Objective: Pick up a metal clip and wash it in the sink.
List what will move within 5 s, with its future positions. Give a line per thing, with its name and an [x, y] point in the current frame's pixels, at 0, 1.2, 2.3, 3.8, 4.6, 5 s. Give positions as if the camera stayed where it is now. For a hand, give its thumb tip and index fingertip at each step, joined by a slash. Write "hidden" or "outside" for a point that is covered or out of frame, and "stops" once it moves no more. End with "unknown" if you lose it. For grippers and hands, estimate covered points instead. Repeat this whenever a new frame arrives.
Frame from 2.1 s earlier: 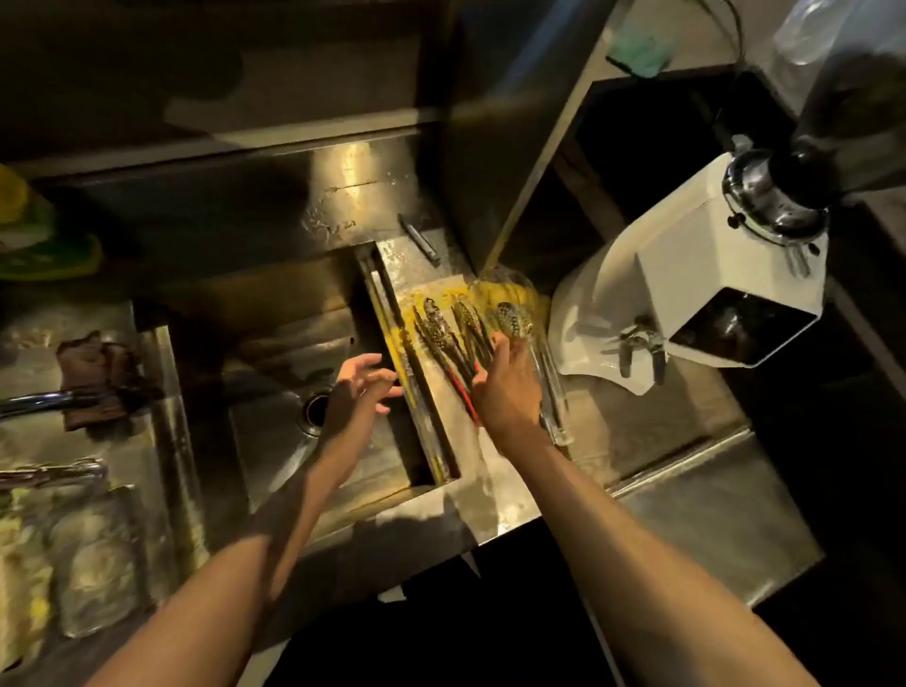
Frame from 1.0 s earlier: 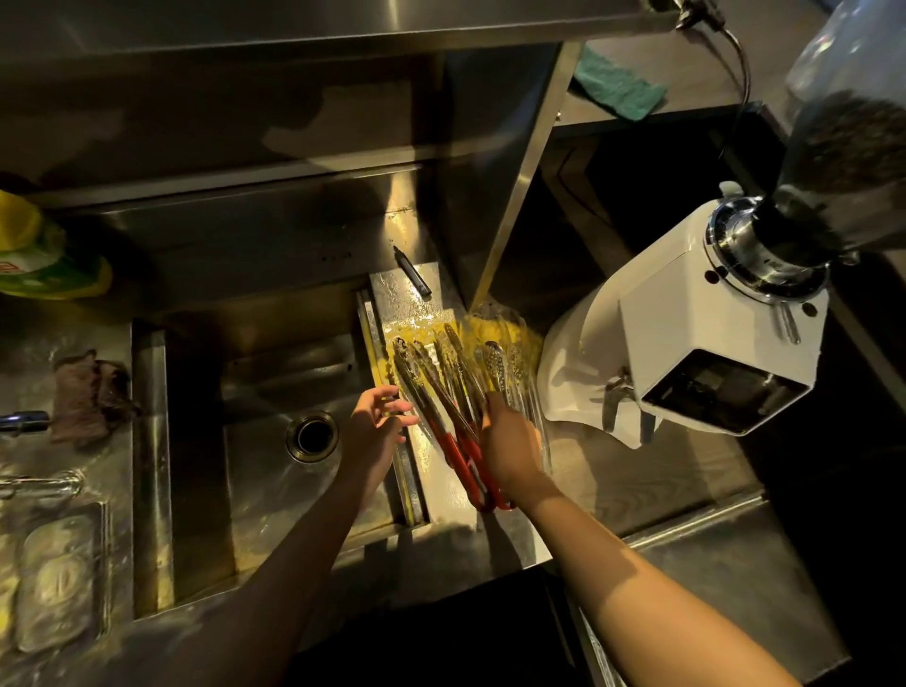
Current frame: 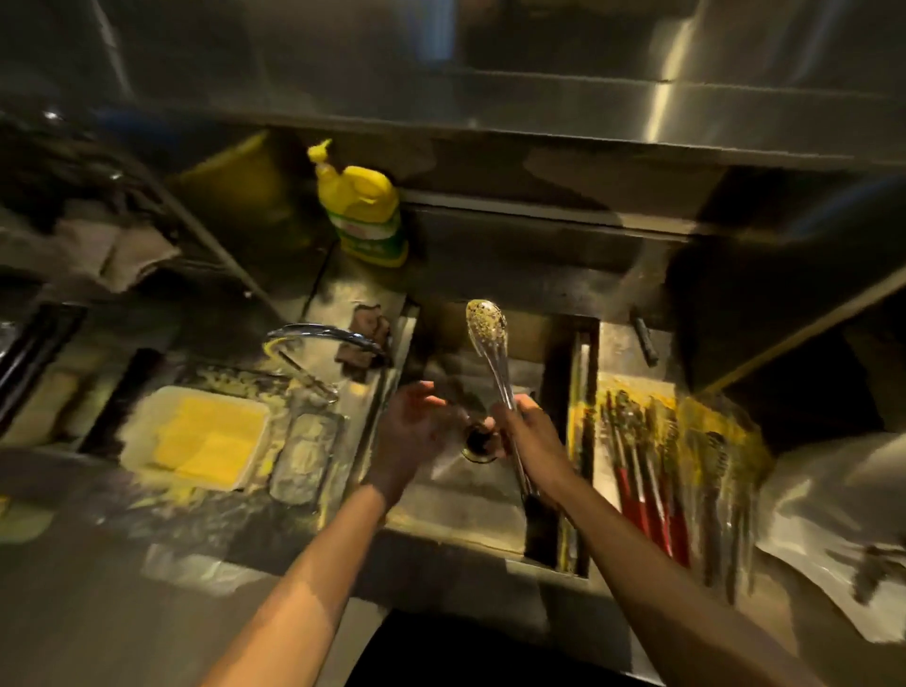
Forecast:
perforated steel tongs: [505, 397] [420, 371] [480, 427] [454, 423] [480, 412] [433, 421]
brown cleaning cloth: [367, 340] [367, 340] [367, 340] [428, 407] [417, 390] [437, 378]
curved chrome faucet: [300, 334] [336, 344] [312, 329] stops
left hand: [442, 416]/[434, 392] [321, 385]/[293, 338] [363, 356]/[371, 352] [429, 369]/[429, 385] [395, 359]/[417, 364] [428, 375]/[430, 380]
right hand: [493, 403]/[493, 412] [400, 382]/[412, 373] [469, 438]/[471, 429] [448, 430]/[462, 420] [485, 429]/[486, 390] [435, 435]/[447, 394]

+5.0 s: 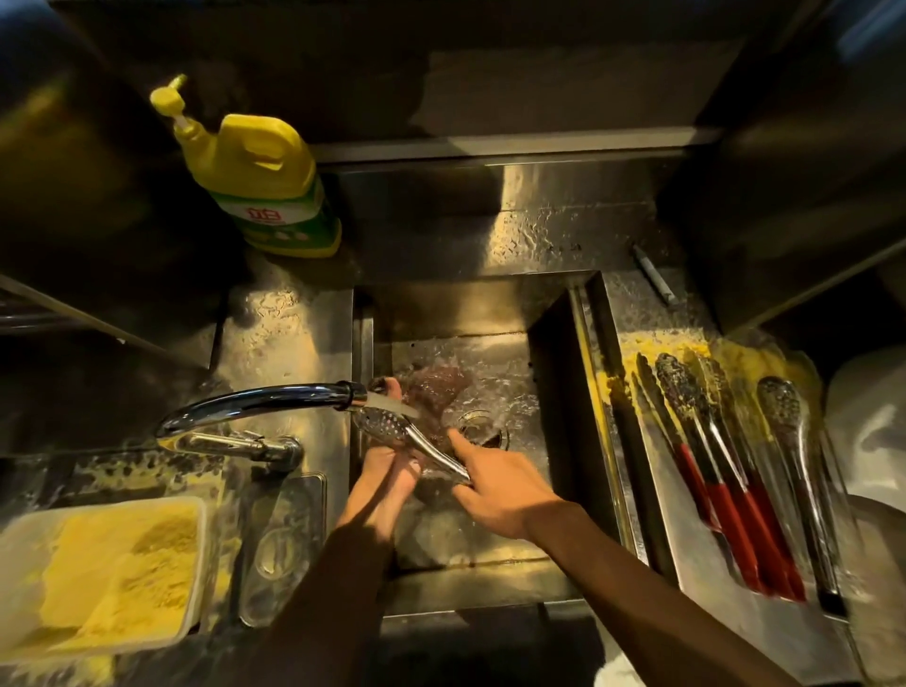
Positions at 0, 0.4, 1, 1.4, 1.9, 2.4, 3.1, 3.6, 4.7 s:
perforated steel tongs: [442, 458] [453, 446] [490, 440] [472, 429] [464, 434] [528, 405] [620, 382] outside hidden
brown cleaning cloth: [428, 397] [424, 407] [407, 432] [420, 429] [423, 428] [424, 419] [499, 411] [681, 399] hidden
left hand: [419, 399]/[419, 402] [413, 423]/[428, 424] [406, 404]/[407, 401] [403, 390]/[424, 400] [426, 381]/[411, 399] [424, 382]/[420, 393] [555, 386]/[508, 380] [781, 410]/[747, 400] unknown
right hand: [452, 477]/[448, 416] [467, 471]/[456, 416] [510, 464]/[489, 414] [459, 440]/[481, 403] [461, 437]/[469, 409] [515, 418]/[511, 404] [596, 417]/[598, 377] outside unknown

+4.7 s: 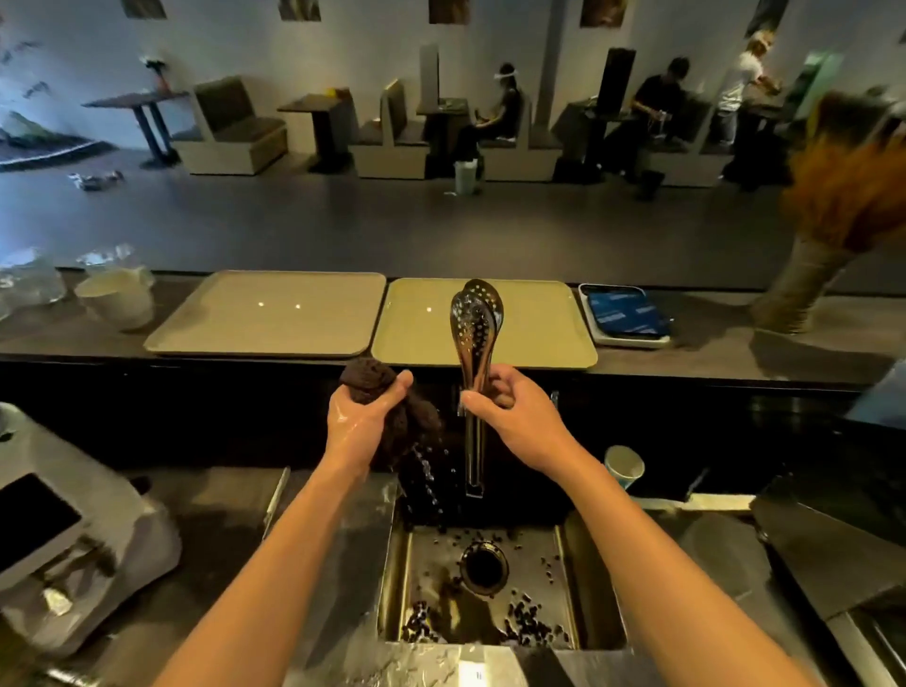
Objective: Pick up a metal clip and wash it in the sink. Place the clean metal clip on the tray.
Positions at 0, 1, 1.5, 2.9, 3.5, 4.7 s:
perforated steel tongs: [476, 382] [541, 323] [543, 297] hidden hidden hidden
brown cleaning cloth: [394, 404] [460, 338] [447, 338] outside outside outside
left hand: [411, 376]/[397, 378] [476, 304]/[467, 315] [459, 305]/[446, 311] outside outside outside
right hand: [460, 394]/[466, 379] [525, 299]/[549, 308] [494, 290]/[512, 276] outside outside outside

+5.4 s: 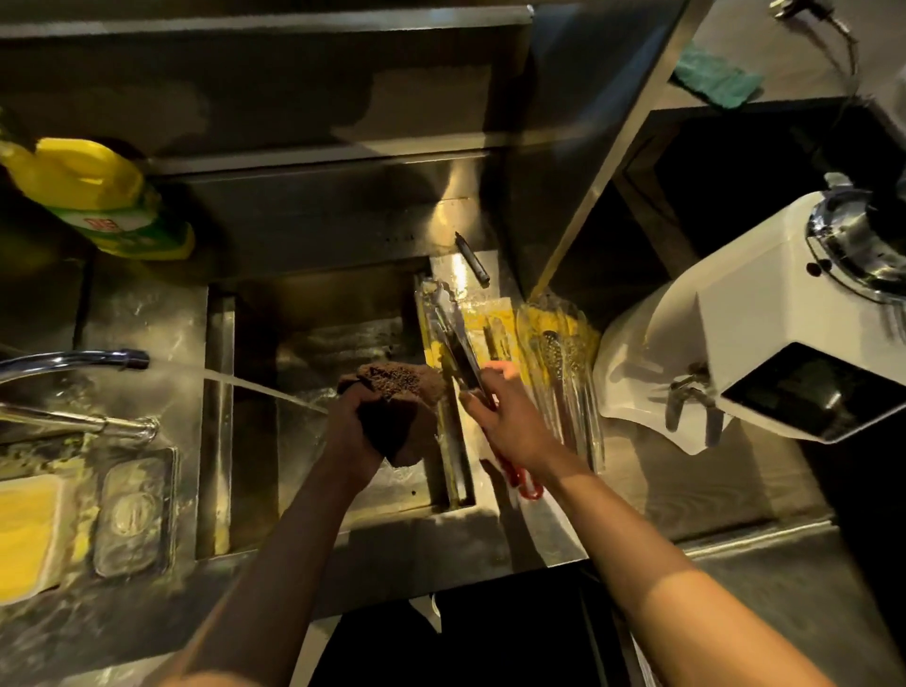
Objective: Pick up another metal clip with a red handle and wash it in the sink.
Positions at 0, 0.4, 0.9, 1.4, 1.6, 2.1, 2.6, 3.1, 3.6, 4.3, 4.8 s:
red-handled metal tongs: [477, 385] [359, 402] [313, 410] [311, 400] [315, 400] [325, 400] [318, 402] [282, 410] [302, 406] [339, 395] [339, 408]
brown cleaning cloth: [398, 409] [284, 414] [274, 409] [254, 413] [238, 404] [247, 404] [245, 391] [265, 384] [251, 397] [250, 398] [242, 405]
left hand: [378, 393]/[397, 384] [249, 392]/[289, 383] [259, 355]/[272, 384] [236, 371]/[254, 381] [253, 360]/[227, 373] [241, 359]/[235, 370] [213, 372]/[235, 364] [249, 362]/[254, 369] [261, 373]/[266, 375] [242, 386]/[243, 389] [232, 371]/[233, 382]
right hand: [464, 395]/[462, 390] [342, 402]/[348, 427] [298, 432]/[320, 439] [275, 412]/[318, 419] [293, 417]/[340, 420] [311, 415]/[353, 423] [299, 409]/[323, 434] [275, 418]/[313, 444] [298, 412]/[335, 437] [325, 399]/[357, 426] [327, 417]/[369, 434]

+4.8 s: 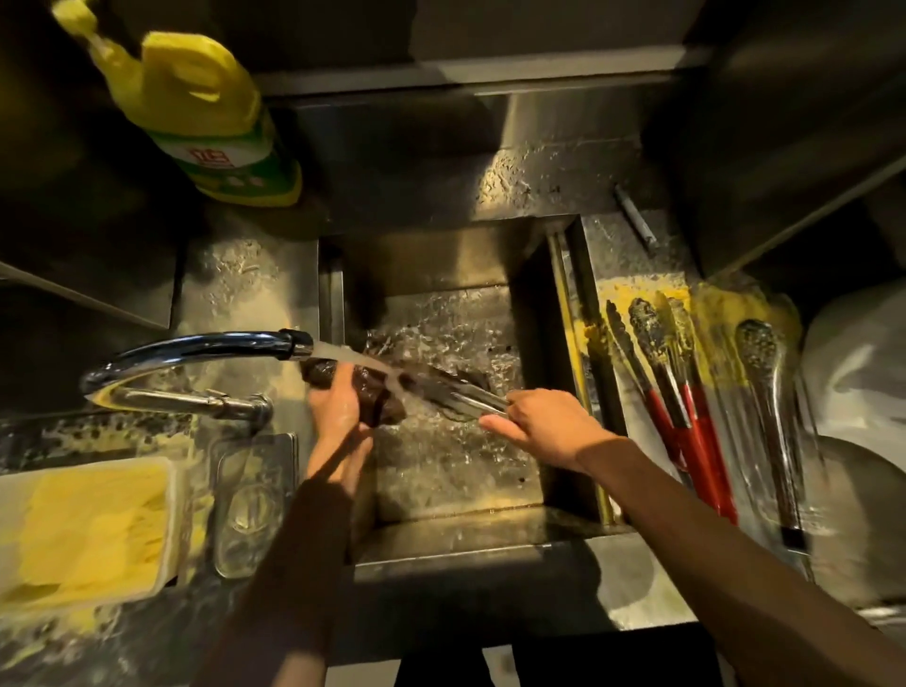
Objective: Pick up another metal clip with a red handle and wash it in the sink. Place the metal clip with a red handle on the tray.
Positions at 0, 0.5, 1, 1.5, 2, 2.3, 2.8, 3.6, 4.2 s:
red-handled metal tongs: [488, 405] [522, 367] [611, 359] outside hidden hidden hidden hidden hidden
brown cleaning cloth: [365, 391] [410, 407] [471, 409] [635, 360] outside outside hidden hidden hidden
left hand: [358, 352]/[351, 362] [429, 367]/[407, 364] [498, 364]/[477, 352] [735, 319]/[666, 278] outside unknown
right hand: [481, 418]/[521, 437] [510, 396]/[510, 398] [591, 396]/[584, 400] outside unknown

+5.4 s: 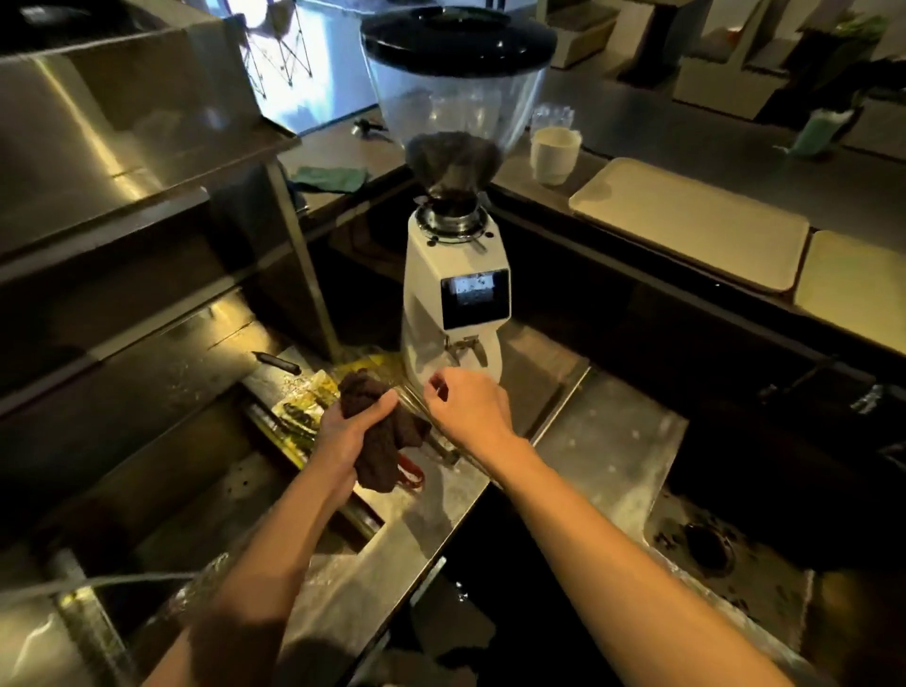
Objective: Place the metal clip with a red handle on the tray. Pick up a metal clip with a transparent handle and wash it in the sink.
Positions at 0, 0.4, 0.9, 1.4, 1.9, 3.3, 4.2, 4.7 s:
transparent plastic tongs: [420, 414] [420, 414] [404, 411] [383, 391] [288, 444] [209, 560] [186, 572] [219, 553]
brown cleaning cloth: [378, 428] [351, 455] [363, 436] [350, 435] [252, 486] [81, 592] [125, 552] [93, 588]
left hand: [395, 397]/[390, 393] [355, 438]/[353, 428] [366, 416]/[355, 418] [349, 418]/[346, 419] [232, 472]/[256, 468] [90, 550]/[100, 574] [73, 535]/[127, 544] [119, 548]/[99, 582]
right hand: [428, 381]/[433, 392] [411, 419]/[423, 408] [417, 425]/[428, 404] [398, 409]/[408, 385] [305, 458]/[312, 444] [184, 558]/[229, 528] [153, 568]/[195, 563] [185, 542]/[222, 520]

